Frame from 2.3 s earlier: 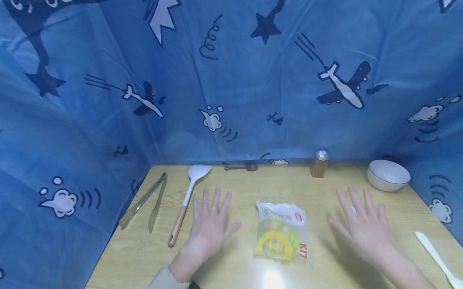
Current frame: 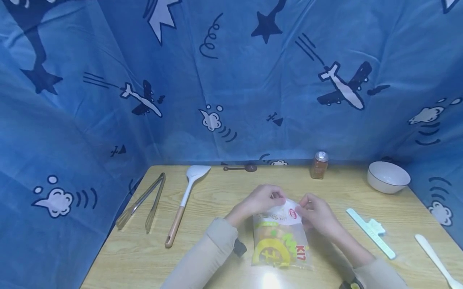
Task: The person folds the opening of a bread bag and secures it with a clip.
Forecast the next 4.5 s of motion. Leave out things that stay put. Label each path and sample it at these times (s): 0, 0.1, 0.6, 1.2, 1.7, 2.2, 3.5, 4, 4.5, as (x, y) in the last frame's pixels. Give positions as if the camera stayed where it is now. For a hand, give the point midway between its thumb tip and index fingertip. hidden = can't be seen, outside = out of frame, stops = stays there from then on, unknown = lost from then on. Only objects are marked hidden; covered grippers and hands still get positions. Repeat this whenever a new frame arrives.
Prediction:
clear printed plastic bread bag: (280, 235) (279, 235) (281, 231) (280, 219) (281, 216) (282, 213) stops
left hand: (282, 197) (284, 197) (283, 192) (279, 186) (280, 183) (282, 183) (285, 181) (280, 183) (279, 181)
right hand: (294, 206) (294, 206) (294, 202) (291, 196) (291, 192) (295, 192) (295, 186) stops

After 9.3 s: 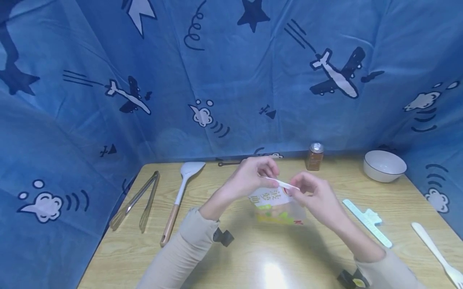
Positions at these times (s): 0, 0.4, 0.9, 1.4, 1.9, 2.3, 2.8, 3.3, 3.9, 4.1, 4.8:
clear printed plastic bread bag: (277, 204) (277, 207) (278, 206) (278, 200) (277, 202) (277, 197) (270, 195) (267, 194) stops
light turquoise bag clip: (368, 222) (368, 222) (368, 222) (368, 222) (368, 222) (368, 222) (368, 222) (366, 222) (351, 201) (345, 200) (315, 178)
left hand: (275, 178) (275, 180) (268, 180) (268, 176) (271, 174) (273, 173) (266, 170) (264, 170) (263, 170) (264, 171) (266, 165)
right hand: (286, 187) (285, 189) (284, 186) (287, 183) (291, 184) (303, 181) (354, 199) (359, 210) (344, 192) (336, 188) (317, 173)

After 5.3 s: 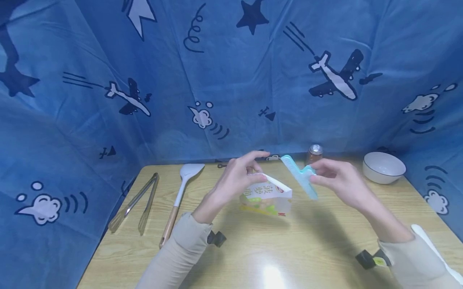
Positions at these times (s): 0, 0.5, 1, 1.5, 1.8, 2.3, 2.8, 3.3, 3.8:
clear printed plastic bread bag: (265, 197) (267, 201) (268, 201) (268, 202) (269, 202) (275, 202) (276, 196) (278, 201) hidden
light turquoise bag clip: (301, 176) (290, 183) (288, 187) (288, 186) (286, 186) (288, 183) (287, 175) (287, 175) hidden
left hand: (267, 165) (268, 167) (270, 167) (269, 167) (272, 169) (275, 171) (273, 166) (253, 154) unknown
right hand: (304, 173) (293, 179) (290, 182) (288, 181) (287, 180) (286, 176) (289, 184) (288, 185) unknown

